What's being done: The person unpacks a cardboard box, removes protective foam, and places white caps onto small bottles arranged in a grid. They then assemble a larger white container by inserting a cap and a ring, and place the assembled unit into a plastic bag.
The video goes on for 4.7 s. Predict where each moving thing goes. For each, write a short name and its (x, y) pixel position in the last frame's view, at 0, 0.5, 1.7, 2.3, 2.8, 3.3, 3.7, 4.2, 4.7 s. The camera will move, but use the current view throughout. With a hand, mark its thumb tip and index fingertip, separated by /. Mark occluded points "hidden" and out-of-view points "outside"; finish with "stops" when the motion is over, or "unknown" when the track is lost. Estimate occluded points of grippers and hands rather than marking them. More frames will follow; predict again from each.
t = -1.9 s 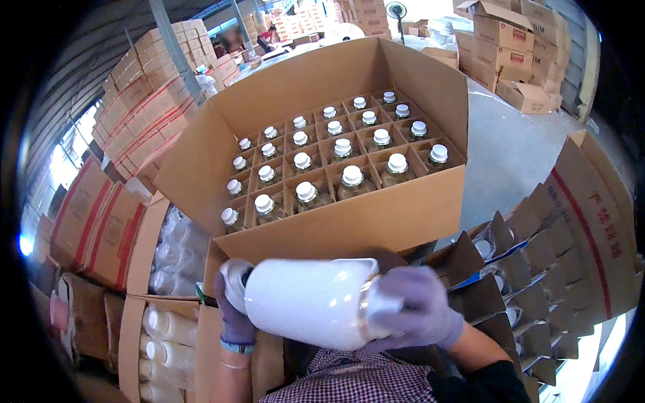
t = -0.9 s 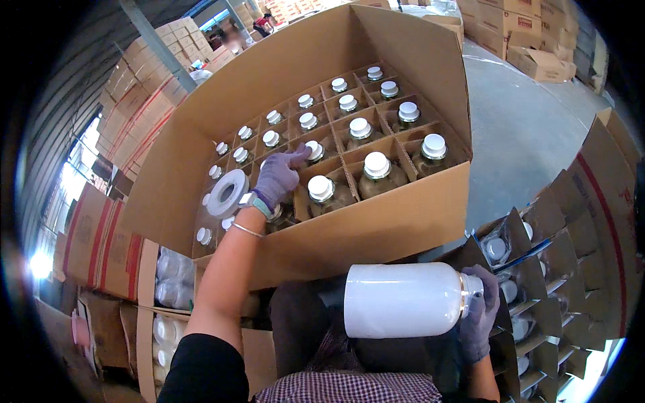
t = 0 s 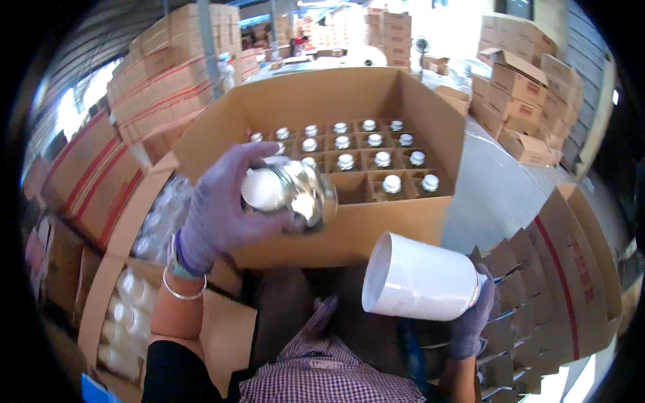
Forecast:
white thermos shell with handle: (423, 279) (323, 316) (258, 331) (279, 314) (269, 289) (312, 313) stops
white plastic base ring: (264, 172) (264, 172) (264, 172) (264, 172) (264, 172) (260, 174) (272, 202) (295, 246) (274, 255)
silver glass liner with white cap: (290, 193) (269, 339) (297, 333) (323, 311) (341, 296) (315, 291) (297, 288) hidden hidden
left hand: (284, 213)/(273, 151) (254, 357)/(246, 324) (271, 342)/(261, 301) (264, 337)/(264, 303) (234, 314)/(235, 297) (320, 310)/(311, 296) (243, 243)/(245, 221) (309, 274)/(284, 237) (304, 289)/(284, 246)
right hand: (490, 281)/(476, 266) (373, 277)/(368, 270) (275, 358)/(277, 306) (294, 331)/(313, 289) (329, 298)/(340, 285) (274, 190)/(269, 175) (281, 186)/(279, 188) (292, 261)/(297, 219) (293, 256)/(291, 238)

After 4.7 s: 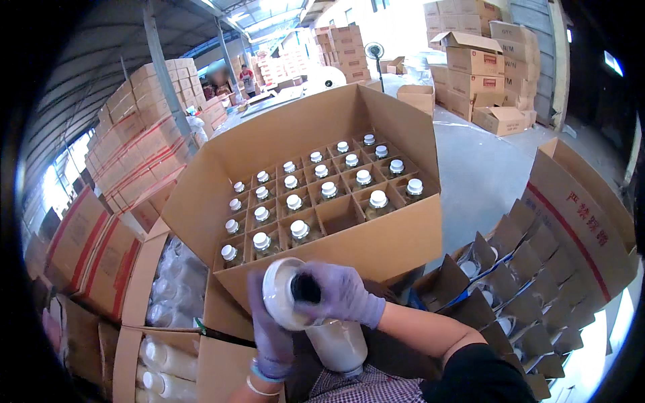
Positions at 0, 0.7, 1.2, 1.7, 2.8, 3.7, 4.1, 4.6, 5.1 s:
white thermos shell with handle: (338, 343) (338, 343) (338, 342) (350, 349) (344, 342) (340, 351) (357, 348) (353, 355) (344, 345)
white plastic base ring: (289, 293) (319, 285) (320, 301) (320, 307) (321, 312) (312, 319) (340, 329) (327, 342) (329, 317)
left hand: (324, 319)/(296, 283) (328, 315)/(320, 286) (312, 322)/(323, 312) (353, 339)/(343, 316) (304, 309)/(321, 301) (311, 302)/(323, 298) (328, 335)/(326, 322) (333, 355)/(327, 335) (308, 320)/(305, 310)
right hand: (307, 290)/(302, 274) (335, 270)/(327, 266) (342, 310)/(333, 305) (342, 295)/(331, 306) (351, 317)/(339, 309) (330, 353)/(313, 339) (345, 351)/(318, 331) (343, 351)/(317, 327) (356, 302)/(344, 300)

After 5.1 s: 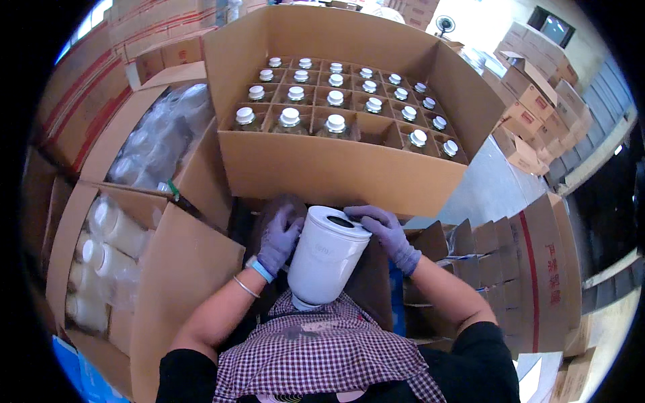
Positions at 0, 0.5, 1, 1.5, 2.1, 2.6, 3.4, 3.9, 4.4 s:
white thermos shell with handle: (324, 260) (325, 259) (334, 268) (327, 256) (329, 262) (341, 280) (320, 281) (340, 259) (329, 272)
white plastic base ring: (340, 222) (339, 216) (340, 229) (334, 216) (333, 215) (363, 246) hidden hidden (339, 250)
left hand: (298, 219)/(297, 209) (326, 224)/(337, 212) (324, 250)/(327, 229) (313, 209)/(320, 209) (321, 213)/(332, 207) (308, 265)/(293, 240) (303, 279)/(305, 254) (325, 269)/(320, 247) (317, 285)/(311, 253)
right hand: (364, 218)/(349, 212) (359, 225)/(351, 224) (363, 233)/(347, 237) (355, 214)/(341, 208) (339, 264)/(329, 235) (351, 269)/(334, 225) (326, 280)/(304, 259) (344, 252)/(326, 223) (339, 281)/(318, 234)

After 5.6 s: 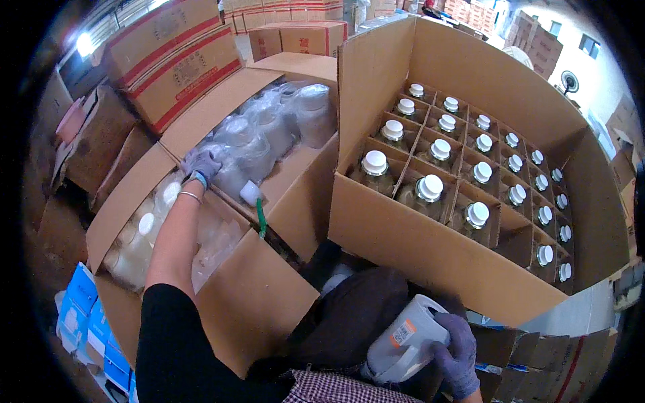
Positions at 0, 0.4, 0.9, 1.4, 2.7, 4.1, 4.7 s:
white thermos shell with handle: (405, 343) (409, 346) (433, 347) (437, 361) (468, 356) (446, 349) (450, 343)
white plastic base ring: (431, 310) (438, 322) hidden hidden hidden hidden hidden
white cup lid: hidden hidden hidden hidden (422, 362) hidden (393, 388)
left hand: (218, 168)/(206, 161) (237, 199)/(245, 180) (237, 183)/(242, 168) (236, 187)/(241, 174) (394, 369)/(420, 284) (410, 394)/(418, 375) outside/(402, 374)
right hand: (432, 348)/(438, 320) (425, 360)/(445, 335) (476, 377)/(477, 358) (489, 370)/(476, 358) (499, 400)/(512, 371) (492, 333)/(476, 321) (508, 318)/(499, 309)

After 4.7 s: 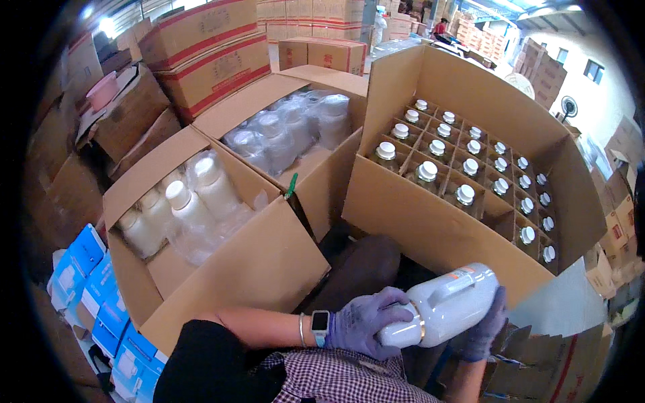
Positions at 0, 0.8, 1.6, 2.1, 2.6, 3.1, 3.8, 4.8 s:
white thermos shell with handle: (448, 304) (415, 298) (414, 301) (414, 301) (434, 307) (490, 346) hidden hidden
white cup lid: (400, 327) (391, 317) (420, 351) (420, 351) (434, 364) hidden hidden hidden
clear plastic bag: (248, 147) (301, 103) (508, 211) (454, 229) (446, 289) (484, 339) hidden hidden
white thermos shell with handle: (254, 156) (254, 156) (254, 156) (254, 156) (254, 156) (254, 156) (259, 164) (404, 333)
white cup lid: (244, 140) (244, 140) (244, 140) (244, 140) (244, 140) (244, 140) hidden (425, 324)
left hand: (395, 352)/(408, 317) (257, 97)/(267, 97) (453, 246)/(445, 191) (403, 239)/(398, 232) (396, 298)/(401, 290) (429, 378)/(452, 365) (267, 134)/(258, 123) (411, 340)/(454, 297)
right hand: (499, 288)/(491, 282) (431, 293)/(438, 271) (467, 235)/(490, 211) (452, 270)/(460, 266) (391, 370)/(426, 343) (480, 355)/(492, 364) (468, 333)/(476, 332) (410, 349)/(468, 288)

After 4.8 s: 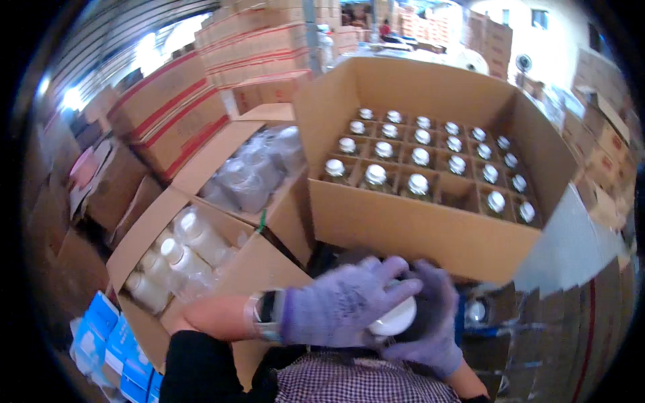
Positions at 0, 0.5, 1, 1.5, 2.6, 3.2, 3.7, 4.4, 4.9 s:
white thermos shell with handle: (378, 327) (383, 326) (396, 326) (434, 348) (400, 286) (456, 289) (471, 306) (415, 305) (393, 307)
white cup lid: (393, 314) (449, 339) (426, 184) stops
white plastic base ring: hidden hidden hidden (409, 321) (352, 259) (371, 148) (360, 156) stops
silver glass liner with white cap: (494, 206) (494, 206) (494, 206) (494, 206) (494, 206) (494, 206) (499, 200) (355, 320) (384, 321)
left hand: (378, 331)/(407, 283) (357, 330)/(347, 302) (364, 330)/(347, 314) (394, 359)/(413, 331) (351, 258)/(366, 252) (381, 147)/(374, 133) (501, 208)/(494, 184) (358, 329)/(364, 261) (359, 314)/(348, 294)
right hand: (384, 341)/(425, 271) (464, 336)/(464, 325) (422, 186)/(430, 163) (474, 359)/(463, 348) (439, 331)/(466, 282) (482, 334)/(504, 307) (497, 349)/(516, 327) (474, 289)/(467, 276) (440, 306)/(441, 291)

